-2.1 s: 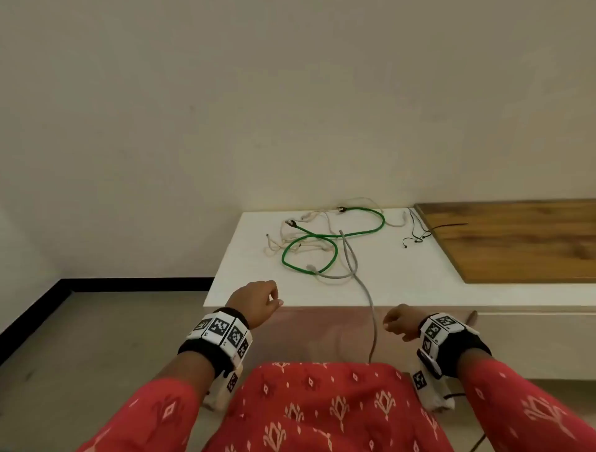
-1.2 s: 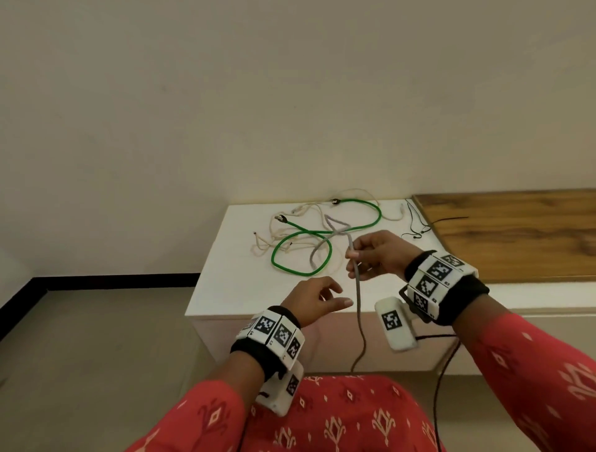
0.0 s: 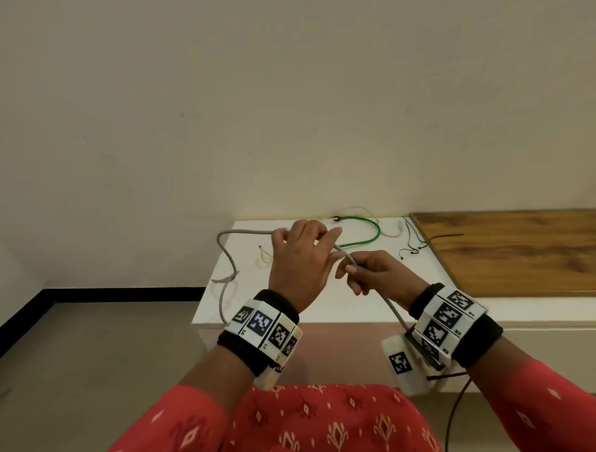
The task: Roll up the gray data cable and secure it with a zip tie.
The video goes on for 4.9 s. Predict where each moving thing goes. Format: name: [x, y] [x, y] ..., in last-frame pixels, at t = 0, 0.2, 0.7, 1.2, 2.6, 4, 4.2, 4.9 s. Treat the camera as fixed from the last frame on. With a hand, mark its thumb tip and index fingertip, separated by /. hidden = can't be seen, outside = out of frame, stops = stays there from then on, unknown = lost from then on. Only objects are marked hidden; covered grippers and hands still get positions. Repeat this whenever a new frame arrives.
gray data cable: [279, 233] [333, 245] [332, 234] [354, 265] [334, 310] [346, 280] [364, 315] [344, 312]
left hand: [341, 249]/[334, 237] [328, 237]/[321, 242] [296, 250]/[297, 250] [325, 308]/[336, 270] [343, 306]/[324, 308] [304, 306]/[314, 307] [323, 327]/[341, 321] [326, 305]/[308, 310]
right hand: [344, 265]/[337, 277] [356, 266]/[350, 283] [389, 247]/[375, 253] [390, 251]/[376, 249] [340, 297]/[340, 329] [404, 237]/[404, 250] [411, 243]/[400, 258] [331, 316]/[351, 340]

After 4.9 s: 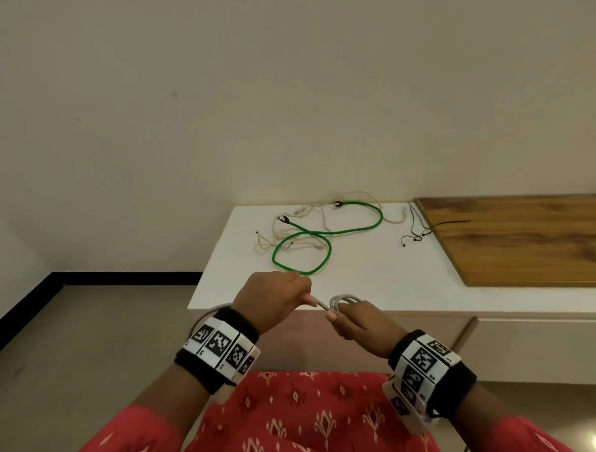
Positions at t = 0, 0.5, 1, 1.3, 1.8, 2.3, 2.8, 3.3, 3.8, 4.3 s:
gray data cable: [337, 301] [344, 284] [350, 269] [368, 278] [363, 276] [351, 305] [354, 329] [353, 292] [346, 285] [371, 281]
left hand: [316, 294]/[299, 298] [318, 281]/[312, 299] [301, 295]/[298, 300] [316, 320]/[321, 309] [319, 358]/[332, 339] [261, 312]/[293, 286] [222, 283]/[235, 282] [325, 291]/[330, 306] [320, 296]/[325, 312] [346, 343]/[353, 357]
right hand: [322, 305]/[341, 331] [356, 272]/[374, 294] [363, 250]/[368, 271] [389, 240]/[379, 253] [325, 294]/[335, 299] [332, 327]/[367, 331] [354, 289]/[392, 314] [357, 259]/[384, 292] [357, 248]/[369, 276] [382, 240]/[368, 264]

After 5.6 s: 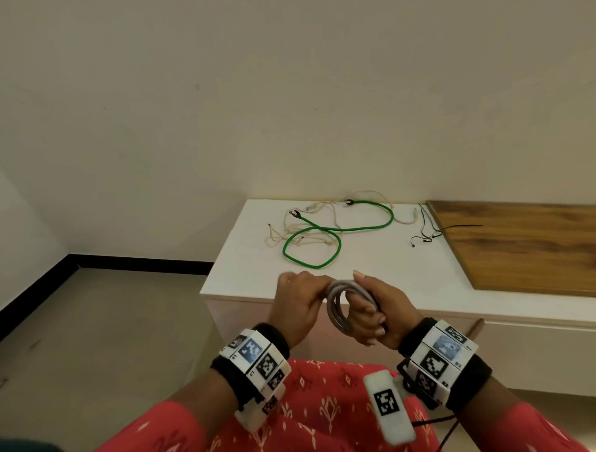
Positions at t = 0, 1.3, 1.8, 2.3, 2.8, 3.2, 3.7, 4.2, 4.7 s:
gray data cable: [343, 302] [342, 292] [352, 294] [353, 298] [347, 283] [338, 266] [335, 248] [332, 248] [326, 247]
black zip tie: [444, 229] [444, 229] [444, 229] [444, 229] [444, 229] [444, 229] [444, 229] [432, 218] [396, 241]
left hand: [328, 288]/[341, 286] [334, 289]/[343, 286] [342, 277]/[359, 289] [342, 286]/[360, 297] [331, 267]/[344, 279] [319, 250]/[332, 260] [321, 235]/[331, 244] [317, 236]/[328, 242] [310, 234]/[320, 244]
right hand: [352, 268]/[370, 306] [354, 258]/[349, 287] [368, 259]/[361, 288] [370, 263]/[365, 298] [364, 256]/[353, 285] [396, 257]/[390, 272] [428, 235]/[427, 240] [426, 230]/[411, 225] [377, 219]/[369, 216]

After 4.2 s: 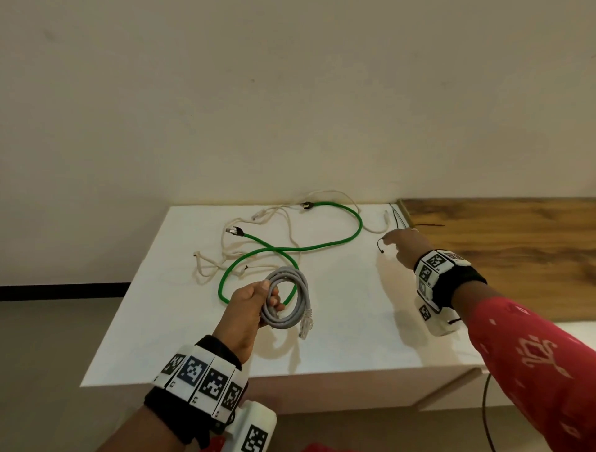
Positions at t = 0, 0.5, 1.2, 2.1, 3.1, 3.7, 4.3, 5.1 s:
gray data cable: [286, 298] [275, 312] [287, 350] [285, 371] [277, 375] [295, 384] [295, 395] [294, 402]
black zip tie: [410, 229] [379, 296] [297, 350] [309, 435] [307, 424] [325, 441] outside outside
left hand: [264, 280]/[279, 292] [250, 290]/[265, 311] [266, 333]/[280, 347] [264, 353]/[275, 328] [257, 345]/[275, 352] [275, 351]/[293, 350] [278, 358]/[299, 362] [276, 363]/[297, 376]
right hand: [405, 248]/[386, 239] [351, 261]/[339, 259] [302, 346]/[312, 369] [288, 381]/[275, 385] [299, 447]/outside [324, 404]/[324, 445] [321, 404]/outside [318, 412]/outside

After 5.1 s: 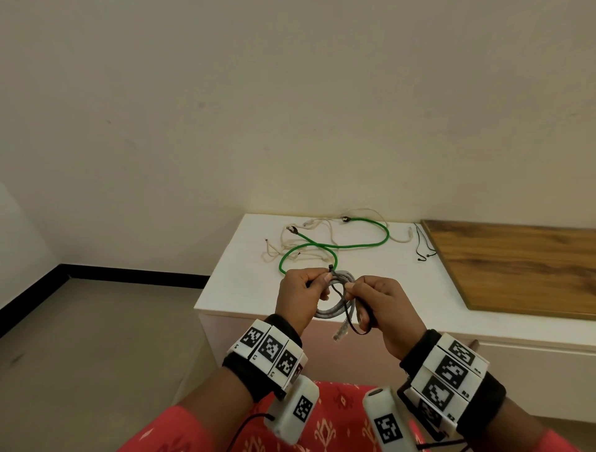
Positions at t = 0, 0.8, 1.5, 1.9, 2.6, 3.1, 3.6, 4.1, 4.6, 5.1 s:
gray data cable: [333, 294] [334, 299] [344, 302] [350, 315] [344, 331] [345, 339] [334, 342] [342, 346] [340, 333] [400, 302]
black zip tie: [348, 313] [348, 318] [348, 324] [363, 316] [356, 291] [368, 252] [347, 248] [362, 262] [330, 269] [372, 238]
left hand: [325, 273]/[336, 281] [326, 276]/[336, 283] [340, 297]/[342, 299] [348, 306]/[349, 308] [347, 309]/[350, 311] [349, 316]/[345, 332] [334, 311]/[341, 323] [347, 324]/[351, 319] [337, 310]/[339, 305] [357, 296]/[349, 280]
right hand: [347, 284]/[348, 301] [347, 284]/[346, 302] [351, 282]/[354, 299] [358, 278]/[363, 288] [344, 290]/[346, 301] [345, 282]/[357, 295] [335, 298]/[345, 311] [345, 286]/[356, 299] [338, 299]/[344, 290] [409, 293]/[413, 290]

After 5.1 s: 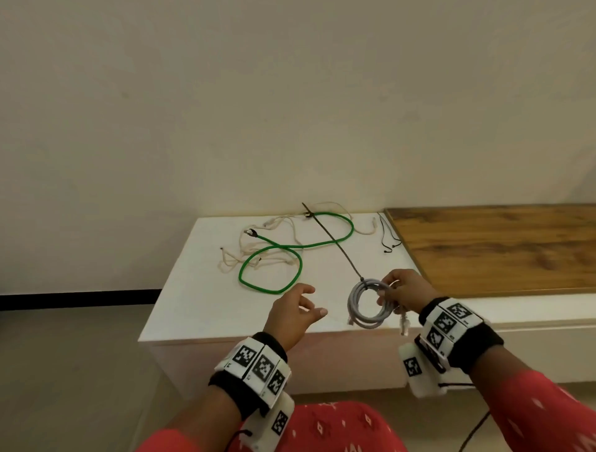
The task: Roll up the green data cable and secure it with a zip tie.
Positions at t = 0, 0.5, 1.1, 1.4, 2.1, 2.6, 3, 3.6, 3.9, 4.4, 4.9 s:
gray data cable: [371, 304] [397, 290] hidden hidden [401, 290] stops
black zip tie: [335, 242] [374, 245] [375, 254] stops
green data cable: [287, 247] [287, 247] [287, 247] [287, 247] [254, 211] [237, 189] [240, 204] [261, 235] [253, 243] [277, 266] [291, 286]
left hand: [326, 306]/[316, 288] [315, 306]/[309, 293] [278, 284]/[271, 276] [257, 283]/[252, 274] [243, 259]/[233, 256] [254, 270]/[240, 248] [328, 303]/[315, 276] [288, 270]/[299, 273] [263, 245]/[271, 242] [263, 256]/[270, 270] [279, 303]/[290, 298]
right hand: [379, 293]/[383, 291] [404, 287]/[410, 291] [349, 257]/[351, 256] [319, 244]/[316, 238] [294, 194]/[293, 192] [282, 177]/[284, 174] [267, 215]/[270, 215] [313, 254]/[303, 250] [327, 321]/[323, 320] [359, 272]/[346, 295] [369, 266]/[355, 264]

